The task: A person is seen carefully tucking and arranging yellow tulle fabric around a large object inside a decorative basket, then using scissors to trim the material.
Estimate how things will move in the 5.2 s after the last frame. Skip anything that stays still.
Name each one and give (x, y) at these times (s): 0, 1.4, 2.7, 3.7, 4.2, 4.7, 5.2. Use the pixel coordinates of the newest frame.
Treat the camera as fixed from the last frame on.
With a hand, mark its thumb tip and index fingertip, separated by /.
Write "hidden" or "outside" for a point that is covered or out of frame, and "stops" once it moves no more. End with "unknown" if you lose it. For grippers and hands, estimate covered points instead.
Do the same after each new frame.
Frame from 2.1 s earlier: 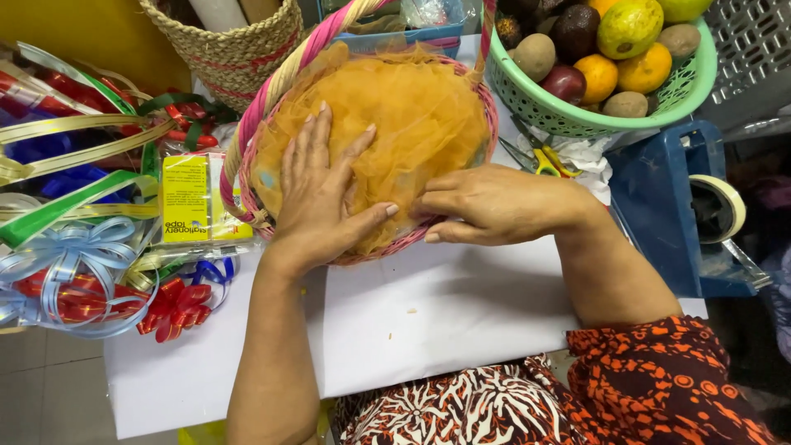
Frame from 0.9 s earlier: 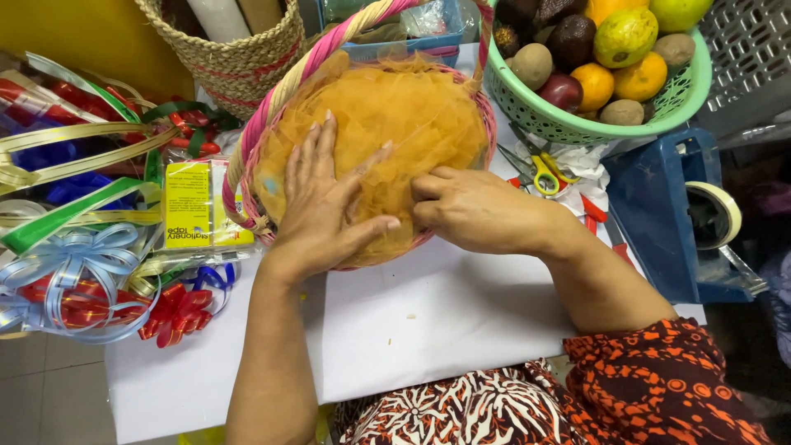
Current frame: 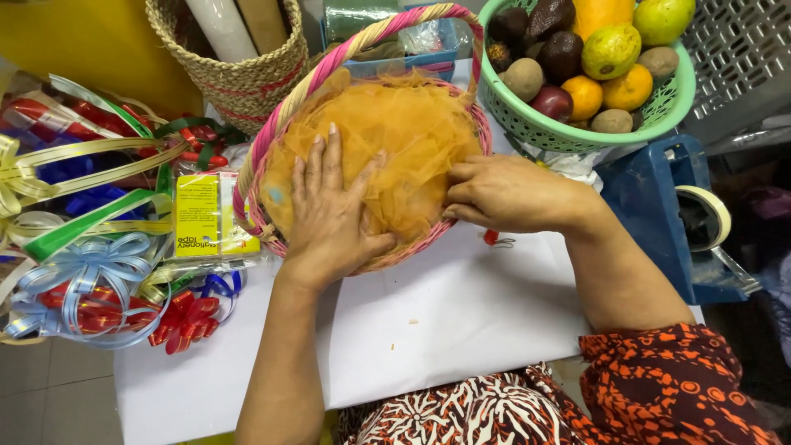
yellow tulle fabric: (374, 163) (374, 180) (376, 180) (373, 174) (378, 165) (369, 177) (373, 175)
left hand: (396, 242)/(384, 152) (399, 240)/(378, 162) (398, 232)/(355, 158) (405, 230)/(362, 181) (405, 219)/(351, 194) (401, 230)/(360, 155) (401, 224)/(352, 160)
right hand: (445, 217)/(455, 213) (340, 130)/(329, 106) (282, 168)/(282, 171) (269, 202)/(267, 210) (268, 217)/(268, 209) (321, 145)/(318, 123) (310, 135)/(330, 143)

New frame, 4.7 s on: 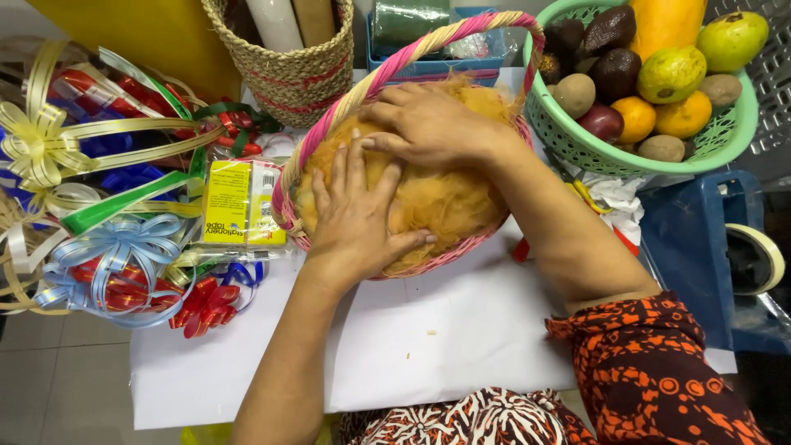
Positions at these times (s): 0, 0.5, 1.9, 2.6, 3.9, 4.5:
left hand: (434, 237)/(401, 156) (435, 231)/(391, 160) (431, 228)/(394, 156) (426, 224)/(390, 148) (427, 224)/(396, 150) (431, 223)/(390, 139)
right hand: (364, 142)/(360, 119) (352, 131)/(369, 140) (376, 142)/(366, 114) (408, 102)/(398, 89) (436, 95)/(432, 81) (427, 102)/(424, 117)

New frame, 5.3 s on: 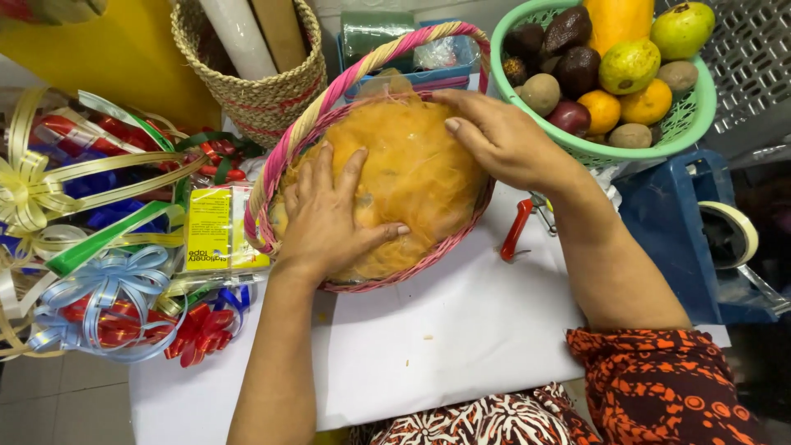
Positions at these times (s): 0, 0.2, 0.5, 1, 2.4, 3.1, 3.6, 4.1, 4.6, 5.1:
left hand: (405, 231)/(363, 152) (406, 230)/(363, 153) (406, 229)/(362, 151) (405, 230)/(363, 152) (399, 230)/(369, 152) (386, 179)/(348, 131) (394, 180)/(342, 130) (400, 190)/(370, 124) (408, 209)/(383, 143) (407, 211)/(382, 144)
right hand: (449, 125)/(432, 98) (423, 150)/(433, 115) (413, 131)/(420, 117) (418, 125)/(429, 92) (397, 112)/(396, 116) (395, 119)/(394, 120) (395, 120)/(391, 113) (395, 120)/(398, 113) (459, 91)/(443, 76) (411, 122)/(422, 116)

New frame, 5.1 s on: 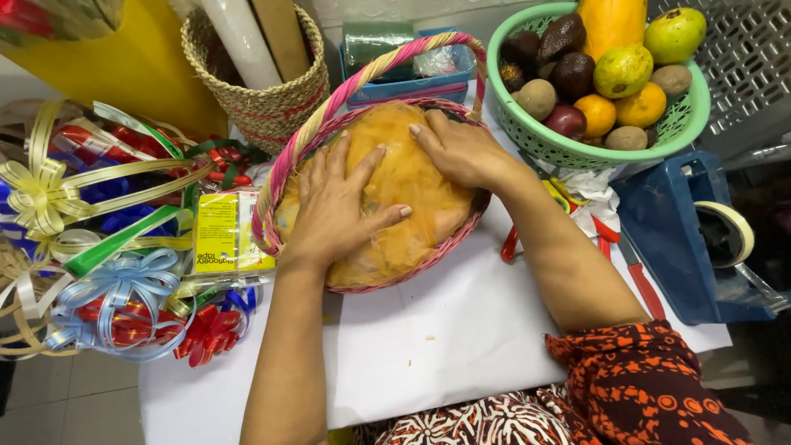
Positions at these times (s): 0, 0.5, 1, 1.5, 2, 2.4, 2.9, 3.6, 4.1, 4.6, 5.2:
left hand: (407, 214)/(382, 151) (405, 212)/(382, 152) (404, 212)/(379, 147) (386, 201)/(375, 139) (384, 199)/(370, 143) (382, 190)/(360, 140) (380, 190)/(358, 137) (373, 207)/(345, 162) (374, 209)/(352, 166) (365, 214)/(351, 191) (357, 207)/(351, 198)
right hand: (410, 129)/(421, 123) (411, 135)/(425, 100) (406, 136)/(380, 124) (392, 131)/(394, 136) (393, 124)/(380, 125) (400, 117)/(388, 116) (436, 102)/(415, 86) (382, 128)/(378, 125) (386, 132)/(387, 109) (299, 230)/(290, 229) (277, 228)/(288, 231)

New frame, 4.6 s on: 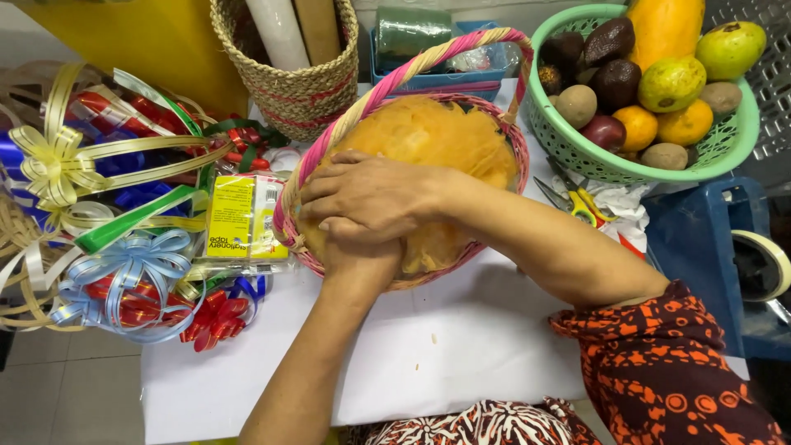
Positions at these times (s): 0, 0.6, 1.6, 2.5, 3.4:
left hand: (384, 211)/(372, 185) (379, 205)/(373, 194) (395, 207)/(390, 157) (404, 205)/(390, 157) (395, 205)/(390, 158)
right hand: (319, 225)/(308, 221) (295, 220)/(305, 222) (467, 166)/(478, 110) (426, 264)/(389, 178) (382, 316)/(358, 277)

